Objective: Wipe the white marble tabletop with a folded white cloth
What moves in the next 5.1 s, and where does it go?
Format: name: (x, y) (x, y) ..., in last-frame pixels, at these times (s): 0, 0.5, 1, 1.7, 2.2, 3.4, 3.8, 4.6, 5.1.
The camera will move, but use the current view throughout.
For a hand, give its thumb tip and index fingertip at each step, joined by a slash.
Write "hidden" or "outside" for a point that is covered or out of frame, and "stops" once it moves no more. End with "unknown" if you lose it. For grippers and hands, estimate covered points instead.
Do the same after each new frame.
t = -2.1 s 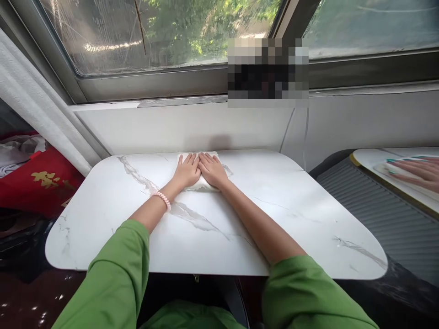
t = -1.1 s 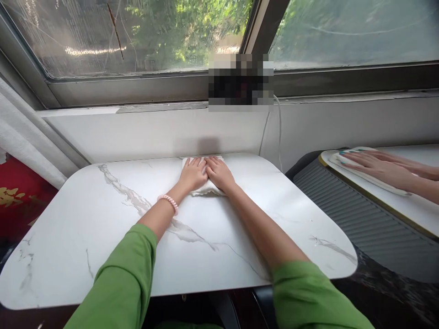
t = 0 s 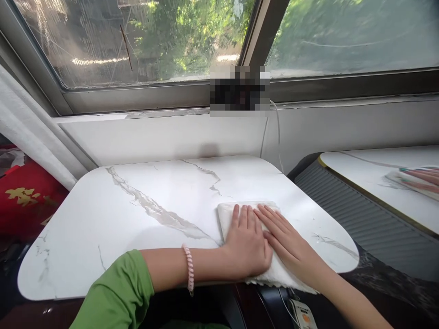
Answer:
folded white cloth: (258, 239) (238, 190) (229, 173) (300, 225) (255, 168) (256, 212) (219, 170) (227, 217) (213, 232)
left hand: (268, 239)/(256, 212) (241, 186)/(239, 173) (231, 168)/(226, 159) (315, 229)/(302, 205) (257, 161)/(257, 156) (259, 207)/(257, 191) (220, 164)/(221, 157) (228, 210)/(228, 194) (213, 225)/(215, 207)
right hand: (264, 232)/(253, 209) (241, 180)/(234, 171) (233, 167)/(227, 160) (308, 218)/(292, 200) (260, 162)/(253, 155) (262, 205)/(255, 190) (225, 165)/(222, 156) (231, 211)/(227, 191) (218, 227)/(211, 204)

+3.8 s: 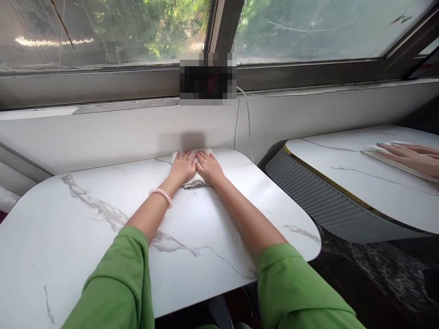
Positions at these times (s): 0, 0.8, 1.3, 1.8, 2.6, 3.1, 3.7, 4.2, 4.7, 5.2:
folded white cloth: (194, 168) (203, 223) (188, 244) (154, 178) (156, 236) (141, 219) (132, 184) (90, 288) (92, 224) (92, 189)
left hand: (194, 163)/(195, 154) (203, 215)/(202, 197) (188, 236)/(190, 213) (149, 170)/(156, 165) (154, 229)/(157, 210) (139, 212)/(140, 195) (128, 181)/(129, 170) (88, 279)/(96, 245) (82, 217)/(89, 199) (85, 186)/(90, 175)
right hand: (199, 163)/(196, 154) (206, 216)/(201, 194) (193, 237)/(185, 212) (156, 174)/(154, 163) (157, 236)/(153, 211) (144, 219)/(139, 197) (133, 185)/(131, 170) (88, 296)/(87, 254) (87, 218)/(89, 196) (87, 185)/(91, 172)

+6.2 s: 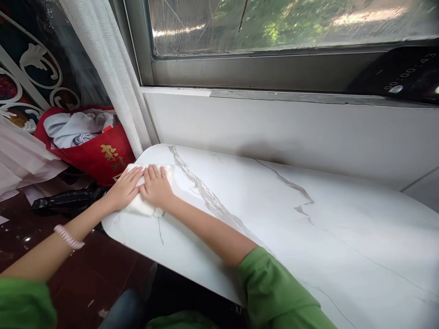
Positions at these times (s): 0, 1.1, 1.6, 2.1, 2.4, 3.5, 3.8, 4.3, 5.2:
folded white cloth: (143, 189) (152, 203) (165, 195) (205, 160) (209, 179) (255, 172) (256, 172) (284, 251) (280, 175)
left hand: (140, 185)/(146, 171) (148, 200)/(156, 185) (163, 186)/(169, 176) (205, 155)/(208, 149) (208, 172)/(211, 162) (256, 164)/(259, 155) (256, 163)/(260, 155) (290, 244)/(291, 218) (281, 166)/(286, 157)
right hand: (142, 185)/(146, 168) (151, 200)/(155, 181) (164, 189)/(167, 173) (209, 157)/(208, 147) (214, 174)/(214, 162) (262, 167)/(258, 154) (264, 167)/(261, 154) (292, 245)/(288, 214) (290, 168)/(286, 156)

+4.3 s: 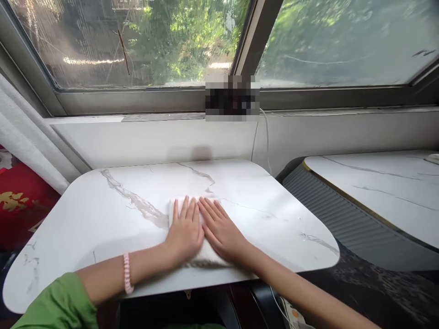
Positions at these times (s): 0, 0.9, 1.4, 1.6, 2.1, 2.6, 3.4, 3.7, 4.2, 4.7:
folded white cloth: (200, 229) (194, 174) (212, 207) (230, 237) (218, 185) (221, 180) (276, 212) (246, 172) (250, 181) (268, 233)
left hand: (201, 223)/(199, 203) (191, 167)/(193, 160) (213, 205)/(211, 189) (236, 236)/(230, 213) (219, 181)/(221, 171) (221, 177)/(220, 167) (282, 208)/(275, 192) (247, 167)/(245, 160) (252, 178)/(250, 167) (276, 235)/(266, 210)
right hand: (202, 223)/(195, 201) (197, 167)/(194, 159) (217, 203)/(208, 186) (237, 233)/(226, 208) (222, 180)/(218, 170) (224, 178)/(220, 167) (283, 207)/(270, 188) (250, 168)/(242, 159) (255, 179)/(247, 168) (276, 231)/(264, 207)

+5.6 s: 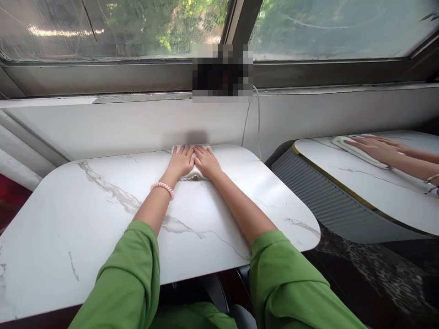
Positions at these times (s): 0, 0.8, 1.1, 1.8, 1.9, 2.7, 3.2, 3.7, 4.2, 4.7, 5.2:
folded white cloth: (193, 163) (197, 230) (177, 191) (161, 176) (162, 190) (141, 206) (129, 169) (128, 212) (111, 232) (96, 177) (75, 223)
left hand: (192, 158)/(193, 149) (199, 225)/(198, 203) (174, 182)/(177, 171) (158, 169)/(160, 161) (159, 181)/(161, 171) (137, 196)/(141, 183) (125, 162)/(129, 155) (126, 204)/(130, 189) (108, 225)/(111, 205) (90, 170)/(95, 162) (68, 217)/(76, 200)
right hand: (196, 157)/(193, 148) (201, 224)/(192, 199) (178, 188)/(177, 172) (164, 173)/(161, 161) (164, 186)/(163, 171) (140, 200)/(139, 183) (129, 165)/(130, 155) (129, 209)/(129, 191) (112, 229)/(107, 208) (93, 173)/(96, 162) (73, 221)/(73, 201)

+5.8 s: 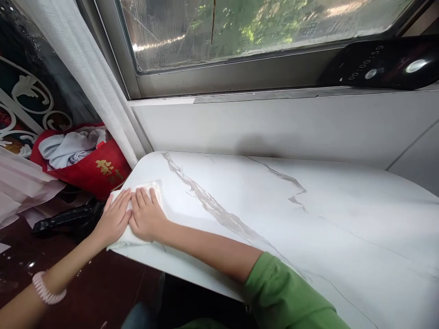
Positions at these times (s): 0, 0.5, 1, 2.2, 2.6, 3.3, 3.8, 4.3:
folded white cloth: (133, 214) (159, 164) (157, 170) (193, 164) (198, 174) (235, 249) (238, 169) (243, 178)
left hand: (129, 208)/(135, 192) (157, 159)/(161, 152) (156, 165)/(160, 158) (191, 158)/(195, 150) (198, 169)/(199, 160) (237, 241)/(244, 217) (238, 164)/(240, 156) (243, 172)/(243, 161)
right hand: (130, 214)/(133, 193) (157, 162)/(162, 152) (156, 168)/(160, 157) (194, 160)/(195, 150) (201, 173)/(200, 160) (240, 248)/(232, 217) (243, 167)/(239, 154) (248, 175)/(244, 162)

